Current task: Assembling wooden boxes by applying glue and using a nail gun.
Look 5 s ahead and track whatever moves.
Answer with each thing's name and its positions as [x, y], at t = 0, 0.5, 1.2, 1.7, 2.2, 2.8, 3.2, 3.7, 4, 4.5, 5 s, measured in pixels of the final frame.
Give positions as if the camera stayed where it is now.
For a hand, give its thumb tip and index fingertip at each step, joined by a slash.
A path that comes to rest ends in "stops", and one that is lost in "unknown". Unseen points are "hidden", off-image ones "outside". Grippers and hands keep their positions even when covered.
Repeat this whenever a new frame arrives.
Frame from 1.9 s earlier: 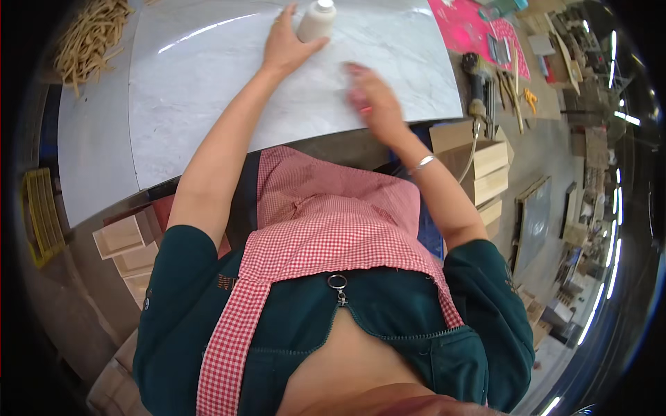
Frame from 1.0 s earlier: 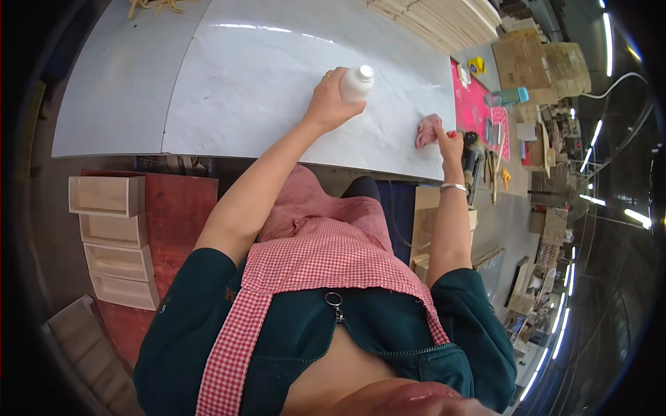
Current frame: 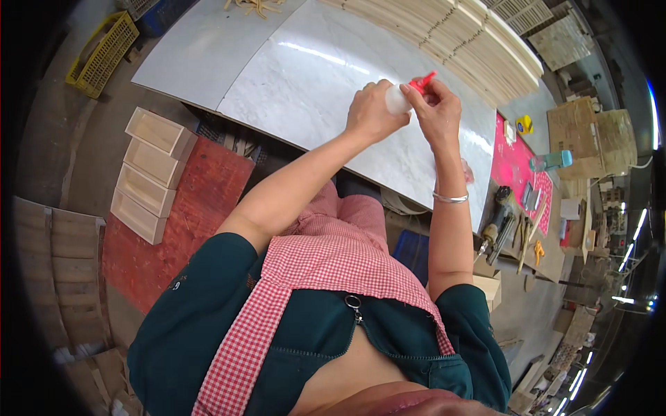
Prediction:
white glue bottle: [399, 99] [408, 105] [380, 117] [379, 92] [364, 124] [361, 102] [379, 117] [349, 142] [247, 178] [227, 158] [237, 154]
red nozzle cap: [420, 84] [430, 91] [397, 107] [399, 82] [384, 118] [377, 82] [399, 102] [366, 127] [245, 172] [217, 152] [218, 144]
pink rag: [467, 173] [467, 173] [467, 173] [467, 173] [467, 173] [467, 173] [429, 112] [451, 153] [316, 103] [408, 82] [249, 109]
left hand: [402, 118]/[391, 97] [413, 130]/[412, 109] [385, 141]/[389, 125] [386, 101]/[383, 77] [377, 109]/[388, 118] [354, 89]/[362, 89] [369, 104]/[375, 107] [337, 123]/[351, 129] [241, 156]/[258, 155] [213, 139]/[229, 135] [217, 138]/[239, 130]
right hand: [408, 93]/[413, 91] [419, 102]/[425, 94] [387, 114]/[409, 113] [387, 77]/[407, 99] [367, 117]/[393, 121] [407, 115]/[423, 106] [411, 102]/[421, 93] [455, 149]/[459, 147] [317, 113]/[317, 97] [412, 84]/[408, 73] [255, 120]/[249, 110]

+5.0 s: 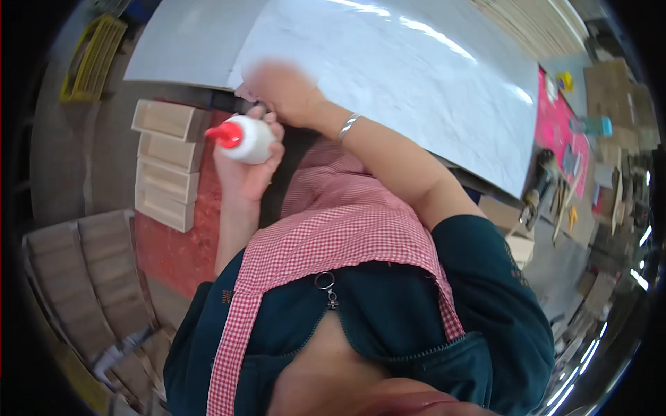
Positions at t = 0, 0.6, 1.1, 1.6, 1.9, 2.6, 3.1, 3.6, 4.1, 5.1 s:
white glue bottle: [251, 140] [271, 132] [272, 128] [260, 131] [257, 116] [269, 107] [244, 124] [262, 104] [342, 88] [424, 82]
red nozzle cap: [227, 134] [240, 110] [238, 110] [231, 116] [232, 101] [257, 89] [221, 117] [231, 90] [322, 59] [419, 58]
pink rag: [253, 87] [428, 120] [491, 73] [423, 34] [286, 59] [302, 40] [439, 18] [486, 53] [442, 92] [553, 129]
left hand: [224, 128]/[247, 113] [254, 114]/[285, 104] [253, 108]/[283, 98] [235, 120]/[261, 106] [237, 103]/[262, 89] [244, 92]/[271, 80] [226, 110]/[247, 95] [245, 86]/[271, 76] [332, 66]/[357, 67] [421, 60]/[435, 69]
right hand: [264, 93]/[255, 83] [406, 119]/[404, 99] [479, 67]/[476, 56] [420, 42]/[411, 40] [297, 66]/[286, 67] [315, 47]/[311, 40] [440, 18]/[442, 17] [479, 54]/[480, 51] [434, 104]/[433, 85] [531, 92]/[545, 88]

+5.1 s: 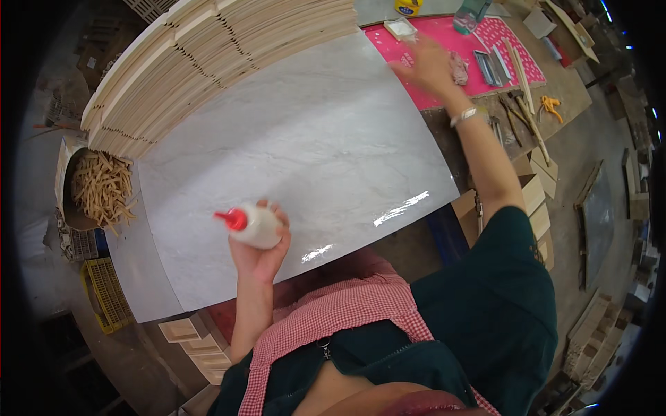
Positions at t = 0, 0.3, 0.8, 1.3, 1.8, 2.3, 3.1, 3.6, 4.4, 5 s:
white glue bottle: [258, 227] [342, 139] [424, 52] stops
red nozzle cap: [234, 218] [337, 114] [414, 37] stops
bundle of grooved wooden slats: hidden hidden hidden hidden hidden hidden hidden [217, 8] [215, 27] [241, 78]
left hand: [240, 213]/[260, 200] [329, 130]/[352, 125] [239, 290]/[246, 302] [257, 345]/[265, 345] [259, 318]/[266, 316] [264, 329]/[269, 327] [258, 327]/[261, 323] [255, 328]/[257, 324] [179, 253]/[177, 244] [166, 121]/[175, 120]
right hand: [395, 63]/[405, 40] [329, 164]/[330, 115] [413, 55]/[430, 51] [420, 247]/[426, 256] [436, 321]/[439, 313] [418, 273]/[421, 266] [399, 118]/[403, 114] outside outside [379, 38]/[384, 41]

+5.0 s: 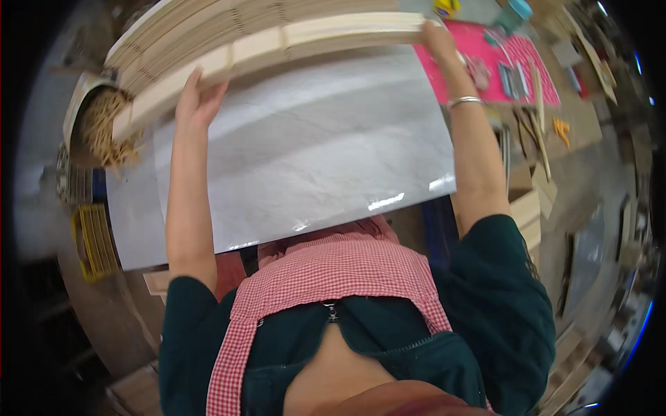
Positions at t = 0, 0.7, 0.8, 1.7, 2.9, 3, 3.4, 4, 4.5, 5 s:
pneumatic nail gun: hidden [489, 127] [499, 119] [509, 123] stops
bundle of grooved wooden slats: [276, 44] [290, 96] [291, 97] [298, 103] [312, 113] [316, 122] [317, 119] [317, 135] [319, 130] [322, 135]
left hand: [199, 68]/[207, 69] [232, 119]/[241, 124] [237, 131]/[247, 136] [204, 155]/[203, 135] [225, 193]/[214, 166] [226, 206]/[214, 179] [228, 210]/[218, 186] [234, 227]/[220, 207] [210, 228]/[183, 215] [212, 228]/[182, 214]
right hand: [416, 34]/[418, 38] [483, 146]/[496, 140] [493, 138]/[506, 132] [391, 88]/[378, 68] [411, 128]/[404, 104] [416, 137]/[408, 112] [414, 154]/[414, 128] [437, 168]/[450, 144] [452, 149]/[463, 139] [457, 145]/[461, 137]

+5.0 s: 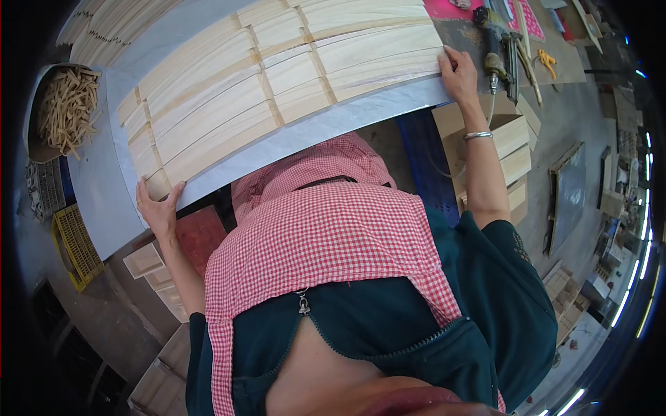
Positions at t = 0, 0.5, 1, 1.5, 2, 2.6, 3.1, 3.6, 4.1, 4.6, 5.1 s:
left hand: [179, 184]/[145, 178] [155, 178]/[135, 175] [146, 148]/[134, 154] [142, 148]/[132, 152] [140, 127]/[131, 133] [132, 118]/[121, 124] [132, 112]/[124, 120] [132, 111]/[123, 119] [137, 125]/[127, 131] [137, 128]/[127, 139] [136, 128]/[129, 137]
right hand: [439, 58]/[442, 51] [438, 44]/[442, 40] [433, 29]/[436, 31] [429, 26]/[434, 28] [422, 9]/[428, 13] outside outside outside [411, 2]/[423, 7] stops

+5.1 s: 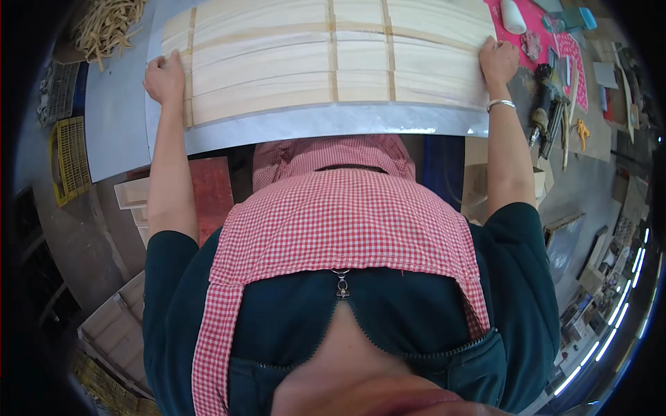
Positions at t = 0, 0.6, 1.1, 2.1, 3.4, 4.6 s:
bundle of grooved wooden slats: [347, 44] [349, 38] [346, 18] [358, 11] [374, 9] [362, 5]
left hand: [177, 54]/[165, 61] [338, 106]/[334, 57] unknown
right hand: [488, 41]/[499, 47] outside outside [490, 67]/[494, 64] [499, 59]/[497, 60] [497, 63]/[499, 67]

